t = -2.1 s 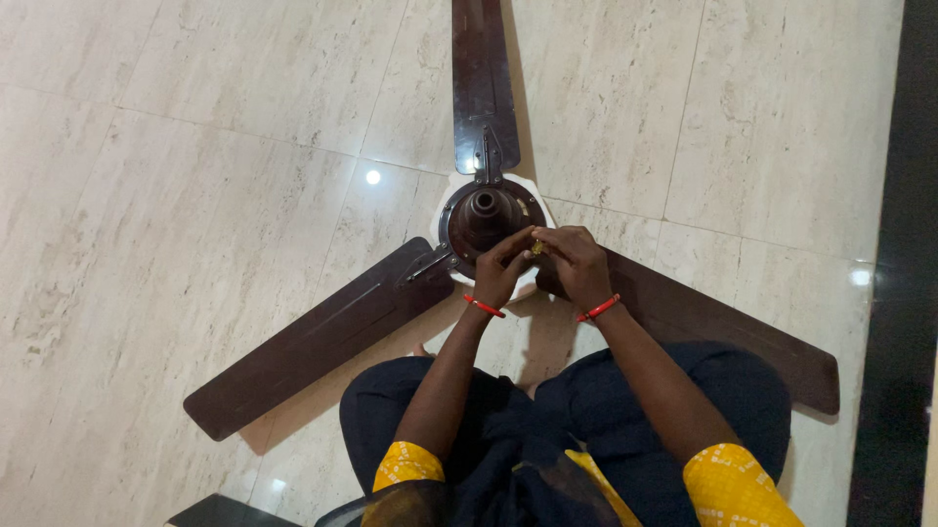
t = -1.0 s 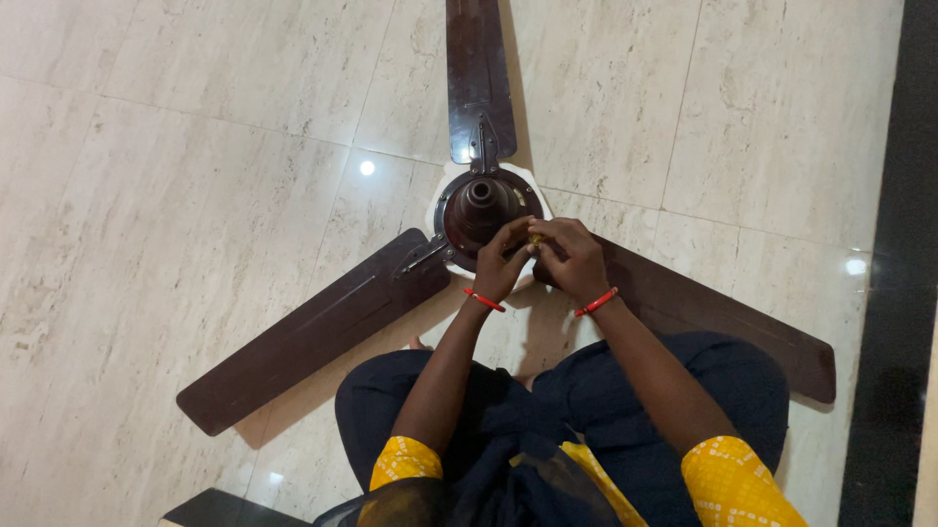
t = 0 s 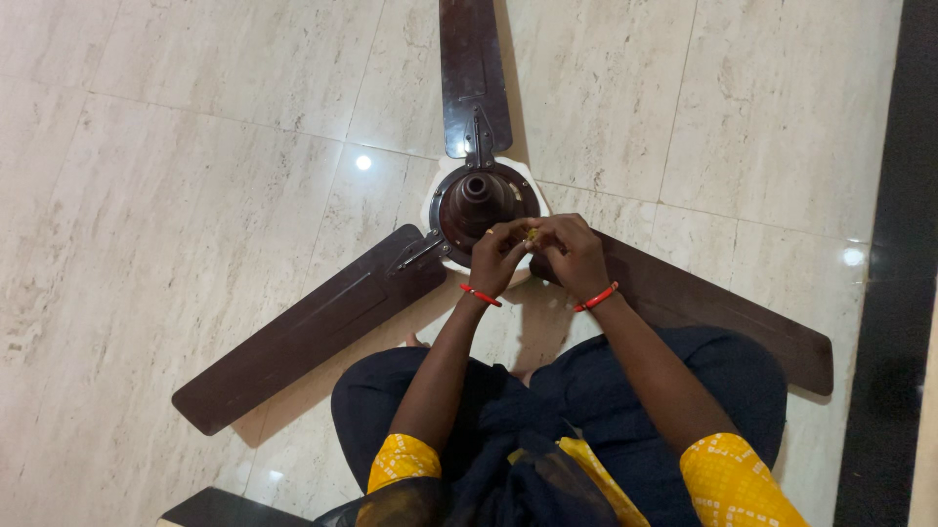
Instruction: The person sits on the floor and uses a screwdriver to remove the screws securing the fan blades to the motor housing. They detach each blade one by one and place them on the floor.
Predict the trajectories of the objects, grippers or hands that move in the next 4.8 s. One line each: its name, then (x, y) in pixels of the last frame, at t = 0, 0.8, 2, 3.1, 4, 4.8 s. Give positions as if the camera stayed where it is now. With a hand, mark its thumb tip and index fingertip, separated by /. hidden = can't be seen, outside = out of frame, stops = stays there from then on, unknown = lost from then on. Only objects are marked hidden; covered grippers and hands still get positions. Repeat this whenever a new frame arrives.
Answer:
yellow-handled screwdriver: (532, 236) (531, 238) (531, 233) (581, 210) (591, 232) (569, 213)
small metal screw: hidden hidden hidden (515, 235) (517, 293) (524, 308)
left hand: (527, 245)/(526, 223) (529, 244)/(533, 225) (529, 240)/(525, 220) (514, 235)/(510, 226) (515, 291)/(517, 290) (503, 241)/(491, 211)
right hand: (541, 240)/(540, 233) (531, 244)/(533, 236) (534, 240)/(531, 221) (599, 203)/(592, 192) (605, 213)/(599, 209) (588, 212)/(584, 200)

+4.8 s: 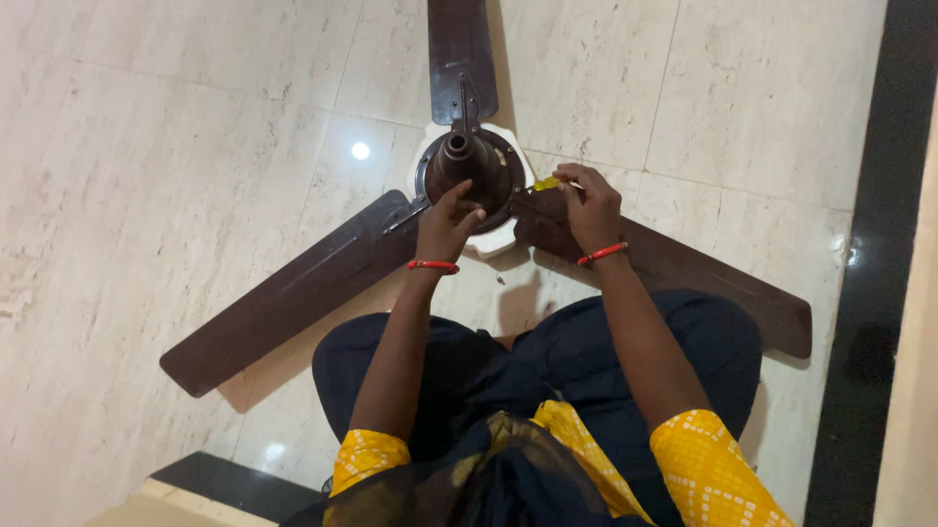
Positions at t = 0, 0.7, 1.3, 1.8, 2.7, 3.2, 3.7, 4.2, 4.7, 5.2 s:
yellow-handled screwdriver: (544, 184) (530, 185) (530, 187) (524, 195) stops
left hand: (479, 214)/(467, 183) (476, 201)/(479, 190) (513, 203)/(515, 179) (519, 201)/(526, 184) (516, 202)/(513, 180) (519, 207)/(519, 185) (522, 207)/(515, 183) (516, 204)/(526, 182) (514, 198)/(520, 179) (516, 200)/(518, 184)
right hand: (562, 184)/(559, 172) (546, 186)/(544, 175) (539, 193)/(535, 176) (528, 196)/(525, 178) (521, 202)/(511, 179) (518, 200)/(524, 183) (521, 203)/(513, 186) (524, 194)/(533, 180) (528, 188)/(524, 174) (521, 198)/(510, 179)

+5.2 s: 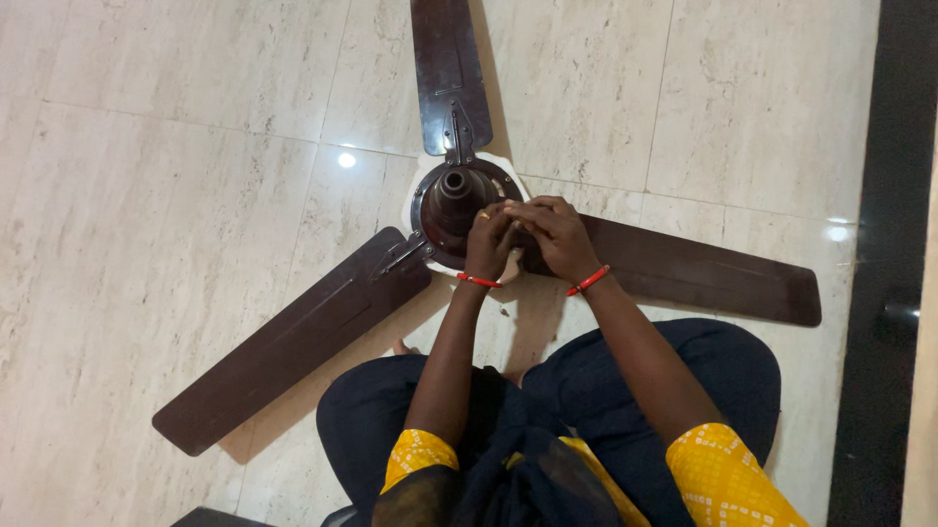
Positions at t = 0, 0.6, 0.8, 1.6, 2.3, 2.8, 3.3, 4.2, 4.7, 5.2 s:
right hand: (522, 225)/(510, 208) (525, 223)/(535, 207) (539, 219)/(525, 198) (539, 216)/(533, 198) (538, 214)/(543, 201) (545, 216)/(543, 198) (539, 220)/(532, 195) (547, 211)/(540, 192) (537, 219)/(533, 203) (545, 217)/(540, 204)

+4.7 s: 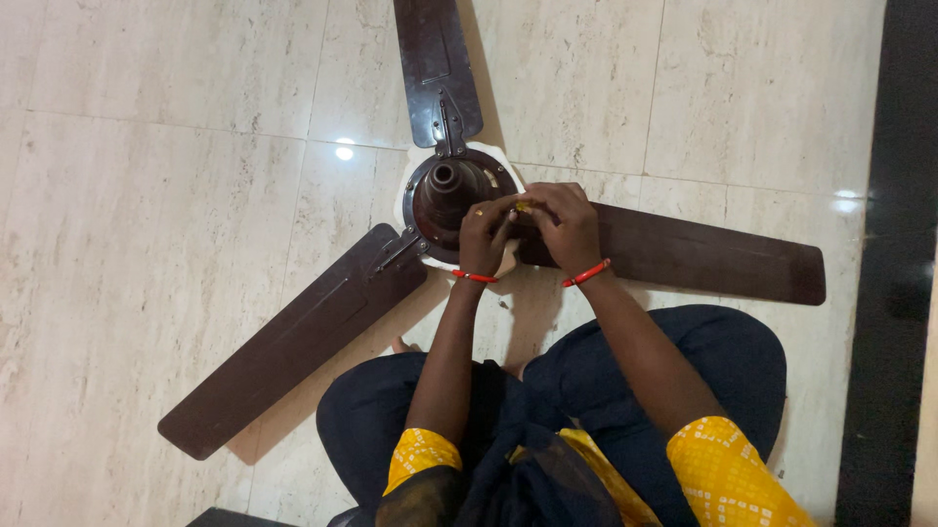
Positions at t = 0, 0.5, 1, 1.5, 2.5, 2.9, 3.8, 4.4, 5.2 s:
yellow-handled screwdriver: (523, 206) (528, 204) (530, 202) (522, 209) (528, 202) (527, 205) (530, 202) (528, 206) (584, 210)
left hand: (513, 214)/(515, 198) (515, 214)/(518, 198) (512, 218)/(517, 202) (506, 220)/(514, 201) (501, 224)/(512, 200) (501, 223)/(512, 199) (502, 224)/(513, 201) (515, 226)/(519, 206) (496, 231)/(493, 226)
right hand: (532, 210)/(526, 193) (540, 207)/(534, 193) (542, 207)/(534, 192) (524, 217)/(523, 201) (532, 206)/(532, 182) (534, 206)/(530, 188) (532, 213)/(532, 186) (538, 206)/(529, 191) (608, 206)/(617, 194)

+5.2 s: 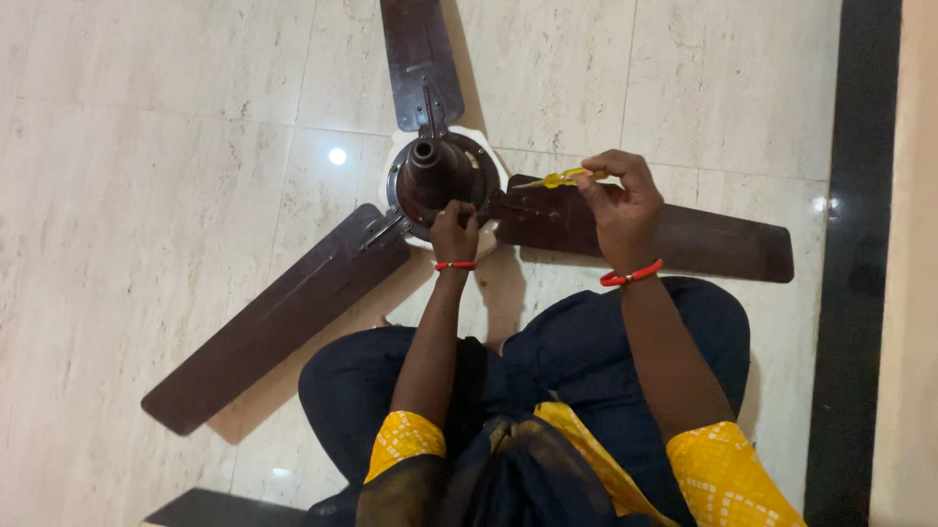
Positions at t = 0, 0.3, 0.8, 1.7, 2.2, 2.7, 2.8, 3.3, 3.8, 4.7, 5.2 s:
yellow-handled screwdriver: (557, 180) (583, 200) (577, 211) (627, 229) (661, 231) (672, 232) (672, 228) (669, 226) (652, 234) (564, 231) (567, 219)
dark brown fan blade: (661, 236) (661, 236) (661, 236) (659, 243) (705, 207) (744, 78) (713, 83) (646, 83) (650, 82) (662, 126) (662, 126)
small metal screw: (472, 214) (464, 232) (473, 257) hidden hidden (503, 283) stops
left hand: (474, 210)/(470, 204) (468, 230)/(469, 218) (471, 256)/(472, 253) (522, 235)/(540, 205) (554, 204)/(558, 199) (588, 189)/(589, 182) (606, 192)/(601, 181) (615, 186)/(609, 178) (623, 201)/(594, 186) (504, 224)/(420, 194) (506, 230)/(430, 189)
right hand: (580, 176)/(589, 164) (605, 195)/(616, 182) (596, 205)/(600, 194) (646, 193)/(650, 180) (688, 180)/(687, 176) (705, 186)/(709, 181) (709, 181)/(712, 176) (704, 181)/(706, 174) (681, 183)/(684, 172) (536, 225)/(534, 214) (520, 238)/(515, 229)

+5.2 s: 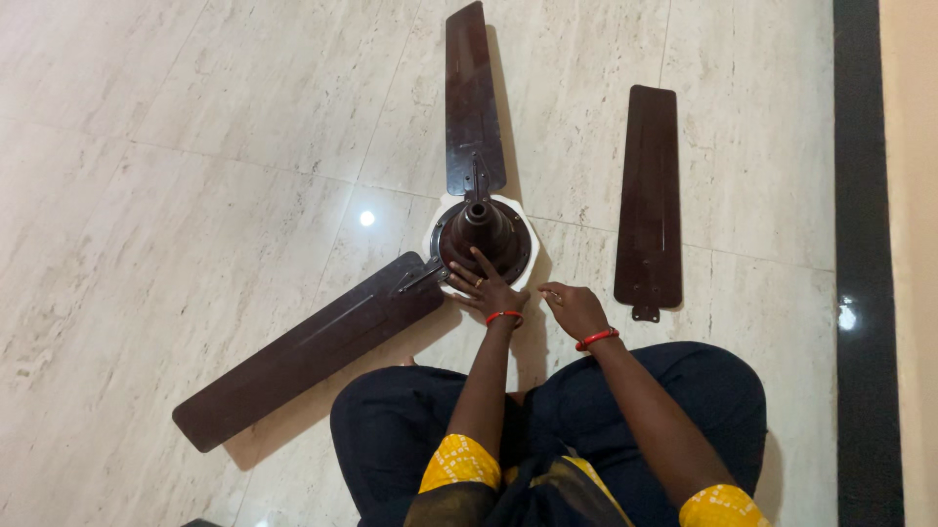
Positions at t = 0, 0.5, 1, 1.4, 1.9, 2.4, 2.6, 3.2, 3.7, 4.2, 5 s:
yellow-handled screwdriver: (589, 281) (591, 275) (592, 270) (593, 268) (594, 288) (584, 320) (590, 321) (596, 318) (593, 335) (606, 273) (559, 259)
dark brown ceiling fan: (481, 242) (496, 249) (499, 254) (500, 249) (504, 252) (501, 258) (497, 252) (494, 257) (502, 261) stops
white foam support: (482, 250) (496, 256) (500, 261) (502, 257) (506, 260) (502, 265) (498, 260) (494, 265) (501, 269) stops
left hand: (531, 292)/(469, 248) (525, 309)/(480, 250) (525, 312)/(455, 288) (522, 308)/(455, 280) (495, 316)/(449, 255) (462, 315)/(449, 244) (460, 312)/(441, 246) (444, 278)/(423, 247) (455, 275)/(436, 247) (498, 288)/(477, 234) (511, 260)/(515, 230)
right hand: (546, 295)/(541, 288) (549, 291)/(542, 284) (551, 263)/(538, 237) (553, 260)/(541, 237) (551, 281)/(547, 265) (540, 303)/(533, 288) (594, 259)/(593, 261) (588, 256)/(591, 264) (594, 277)/(593, 284) (624, 254)/(631, 246) (562, 248)/(570, 246)

